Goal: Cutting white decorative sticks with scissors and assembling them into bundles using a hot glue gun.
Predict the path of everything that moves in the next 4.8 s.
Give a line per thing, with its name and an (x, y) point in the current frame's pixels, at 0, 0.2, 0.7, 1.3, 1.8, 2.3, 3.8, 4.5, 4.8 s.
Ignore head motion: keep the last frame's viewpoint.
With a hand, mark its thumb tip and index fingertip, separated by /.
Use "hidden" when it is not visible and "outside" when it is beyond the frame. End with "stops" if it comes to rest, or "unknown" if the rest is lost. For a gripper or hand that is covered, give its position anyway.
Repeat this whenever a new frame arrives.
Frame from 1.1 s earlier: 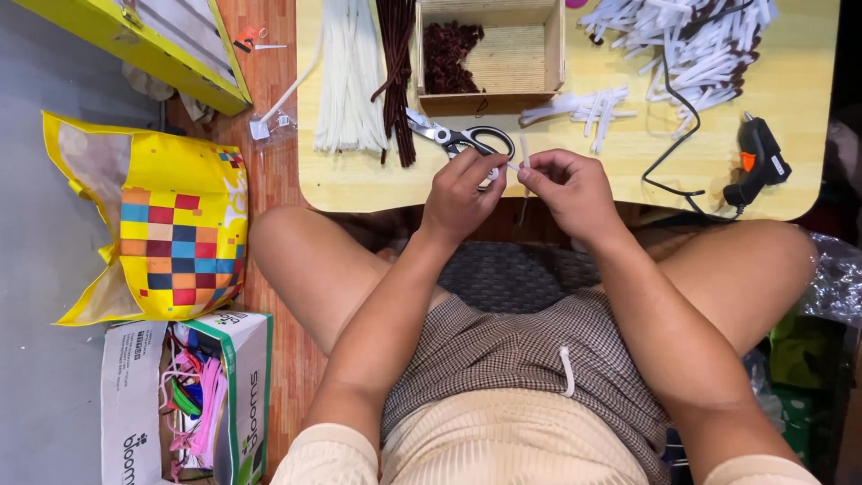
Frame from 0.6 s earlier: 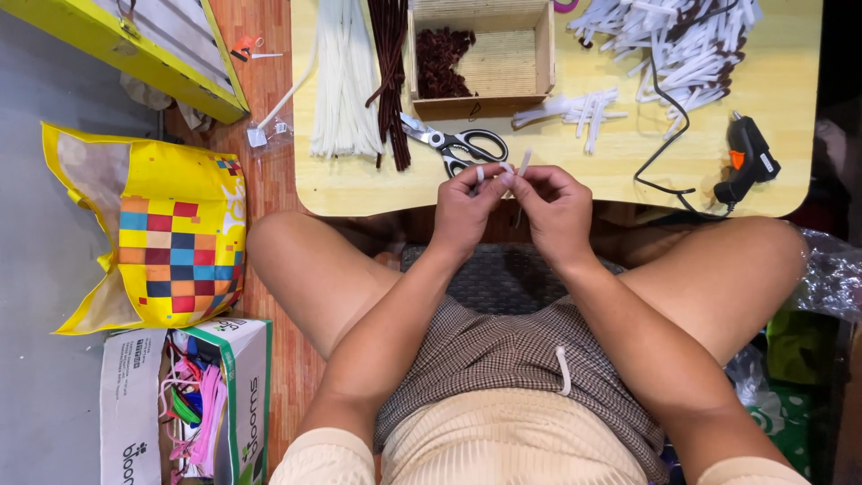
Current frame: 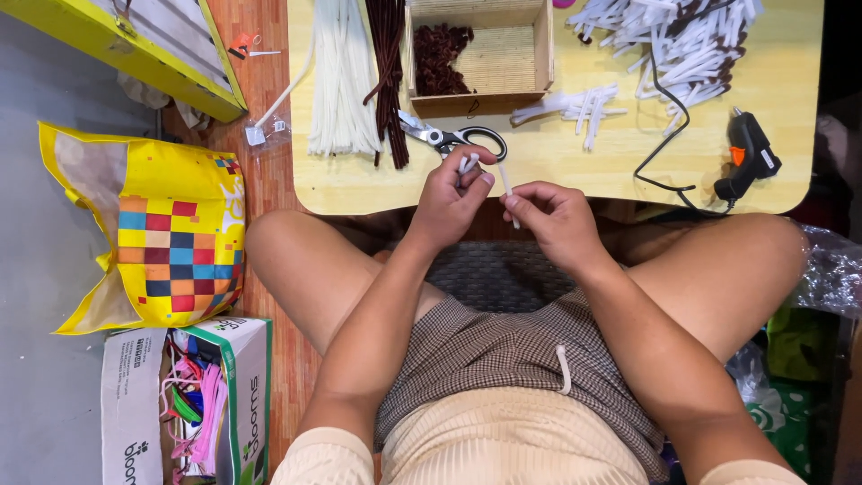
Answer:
bundle of short white sticks: (469, 164) (470, 171) (471, 172) (459, 156) (468, 160) (485, 184) (468, 160) (481, 172) (466, 161)
short white fuzzy stick: hidden hidden hidden hidden (611, 108) (518, 202) hidden hidden hidden
short white fuzzy stick: (594, 124) (594, 124) (594, 124) (594, 124) (594, 124) (594, 124) (588, 130) (511, 182) (508, 171)
left hand: (489, 176)/(491, 162) (495, 182)/(496, 169) (495, 180)/(496, 170) (467, 154)/(482, 162) (487, 160)/(488, 165) (505, 184)/(509, 174) (486, 157)/(488, 165) (501, 166)/(505, 160) (501, 163)/(498, 148)
right hand: (508, 198)/(504, 200) (507, 203)/(500, 205) (502, 200)/(499, 197) (595, 128)/(606, 119) (603, 123)/(609, 120) (519, 208)/(513, 207) (598, 123)/(601, 123) (516, 198)/(515, 194) (506, 187)/(507, 183)

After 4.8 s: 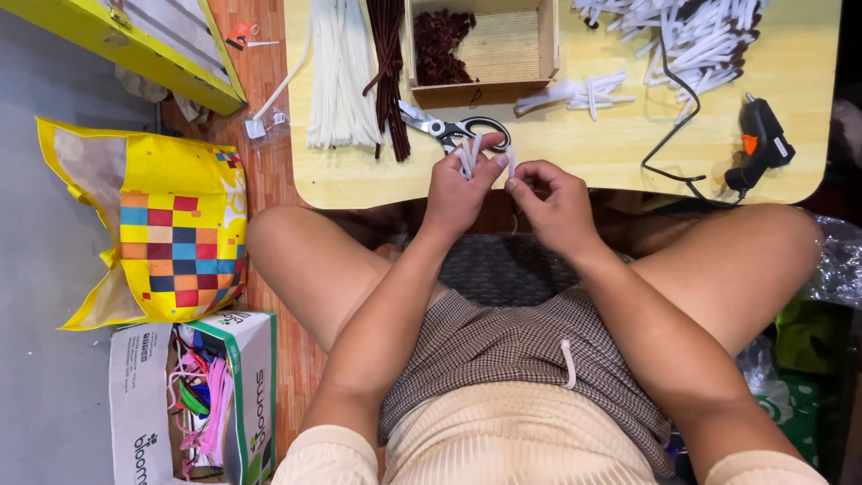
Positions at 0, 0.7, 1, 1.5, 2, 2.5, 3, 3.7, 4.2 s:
bundle of short white sticks: (469, 156) (457, 130) (473, 135) (481, 139) (470, 148) (463, 160) (470, 159) (504, 193) (499, 197)
short white fuzzy stick: (591, 100) (602, 86) (556, 109) (522, 133) (516, 139) hidden hidden hidden hidden
left hand: (505, 158)/(502, 142) (471, 127)/(484, 132) (506, 132)/(508, 122) (511, 131)/(518, 121) (512, 151)/(517, 136) (484, 150)/(496, 149) (491, 152)/(504, 152) (513, 209)/(527, 196) (506, 205)/(523, 200)
right hand: (510, 182)/(511, 178) (603, 108)/(607, 99) (559, 142)/(559, 136) (525, 171)/(522, 168) (516, 178)/(518, 174) (507, 194)/(519, 184) (489, 190)/(491, 189) (499, 190)/(500, 182) (499, 201)/(497, 193)

